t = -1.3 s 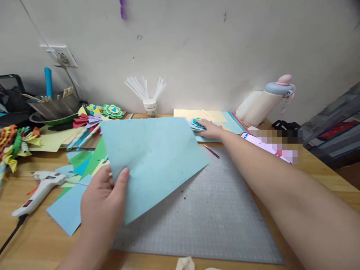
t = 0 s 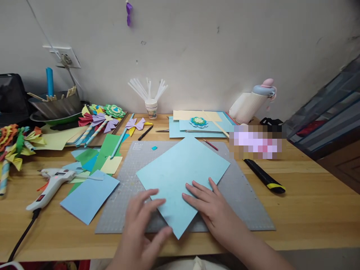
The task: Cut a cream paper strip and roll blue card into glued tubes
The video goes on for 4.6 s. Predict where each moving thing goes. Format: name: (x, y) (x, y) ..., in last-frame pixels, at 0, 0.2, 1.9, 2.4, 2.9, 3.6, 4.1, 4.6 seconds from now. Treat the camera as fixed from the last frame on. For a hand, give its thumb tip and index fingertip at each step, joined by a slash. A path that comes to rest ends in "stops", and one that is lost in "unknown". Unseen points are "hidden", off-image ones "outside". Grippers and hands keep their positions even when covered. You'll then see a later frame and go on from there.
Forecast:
smartphone with lit screen: (256, 142) (256, 142) (256, 142) (256, 142) (256, 142) (249, 139) (254, 141) (253, 143)
left hand: (165, 220)/(162, 200) (171, 233)/(176, 226) unknown
right hand: (203, 205)/(182, 197) (198, 206)/(180, 197) (188, 217)/(177, 213) (180, 225)/(170, 220) (212, 144)/(213, 142) (238, 129)/(243, 124) (250, 130)/(252, 127) (184, 219)/(181, 222)

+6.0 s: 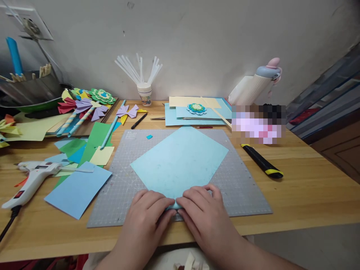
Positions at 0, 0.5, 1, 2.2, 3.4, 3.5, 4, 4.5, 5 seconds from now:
large light blue card sheet: (179, 164) (179, 165) (179, 164) (178, 163) (179, 162) (179, 162) (179, 161) (179, 172) (179, 169)
left hand: (170, 208)/(175, 206) (173, 210)/(176, 210) (175, 204)/(175, 207) (173, 203)/(177, 198) (172, 196)/(174, 199) (171, 194)/(174, 198) (171, 195)/(173, 195) (169, 207)/(173, 210) (169, 203)/(170, 208)
right hand: (184, 207)/(176, 207) (185, 210)/(180, 212) (182, 201)/(179, 207) (185, 202)/(180, 203) (181, 192)/(179, 196) (181, 192)/(178, 195) (184, 191)/(178, 195) (187, 205)/(184, 208) (187, 209)/(180, 210)

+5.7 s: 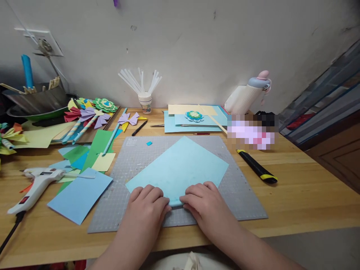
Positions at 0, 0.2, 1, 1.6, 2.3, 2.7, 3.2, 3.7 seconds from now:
large light blue card sheet: (178, 173) (178, 173) (178, 170) (178, 167) (179, 167) (181, 178) (180, 179) (181, 185)
left hand: (168, 204)/(170, 206) (169, 202)/(172, 206) (169, 196)/(171, 199) (170, 190)/(171, 198) (168, 191)/(171, 189) (167, 202)/(172, 202) (167, 205)/(170, 205) (164, 209)/(169, 214)
right hand: (186, 202)/(181, 205) (185, 200)/(180, 203) (186, 193)/(180, 195) (185, 188)/(182, 189) (188, 183)/(186, 187) (186, 203)/(185, 204) (193, 202)/(192, 205) (192, 209)/(185, 210)

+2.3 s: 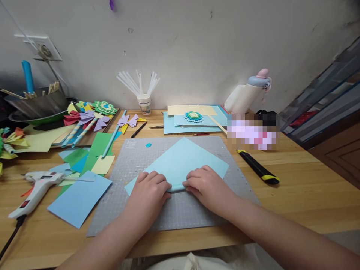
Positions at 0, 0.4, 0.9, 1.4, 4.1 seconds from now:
large light blue card sheet: (178, 169) (180, 180) (179, 181) (181, 187) (180, 185)
left hand: (167, 193)/(170, 191) (166, 205)/(171, 205) (166, 207)/(169, 208) (163, 212)/(168, 217) unknown
right hand: (188, 185)/(185, 189) (185, 205)/(184, 206) (192, 205)/(191, 207) (191, 212)/(184, 212) (188, 200)/(182, 206)

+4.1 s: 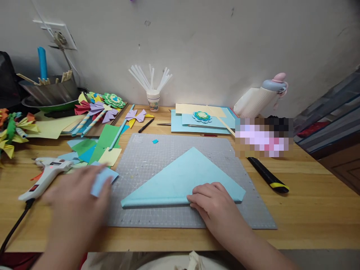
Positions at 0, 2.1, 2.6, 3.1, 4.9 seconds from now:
large light blue card sheet: (187, 183) (189, 188) stops
white hot glue gun: (48, 173) (48, 173) (82, 169) (107, 166) (154, 189)
right hand: (194, 199)/(188, 205) (194, 211)/(182, 207) (193, 210)/(181, 208) (194, 212)/(181, 206) (192, 214)/(182, 208)

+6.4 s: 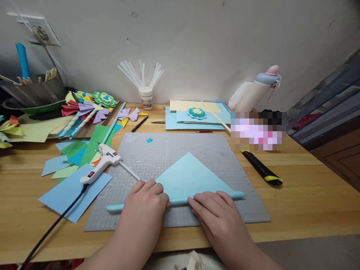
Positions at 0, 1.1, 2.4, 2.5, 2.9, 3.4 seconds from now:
large light blue card sheet: (184, 184) (182, 187) (181, 192) (181, 196) (181, 192) (180, 191)
left hand: (166, 198)/(164, 210) (163, 202)/(166, 208) (168, 205)/(169, 210) (167, 209)/(170, 215) (169, 201)/(171, 208) (170, 200)/(174, 198)
right hand: (199, 208)/(187, 201) (196, 198)/(188, 202) (192, 202)/(186, 205) (192, 206)/(185, 207) (196, 210)/(184, 204) (189, 198)/(182, 195)

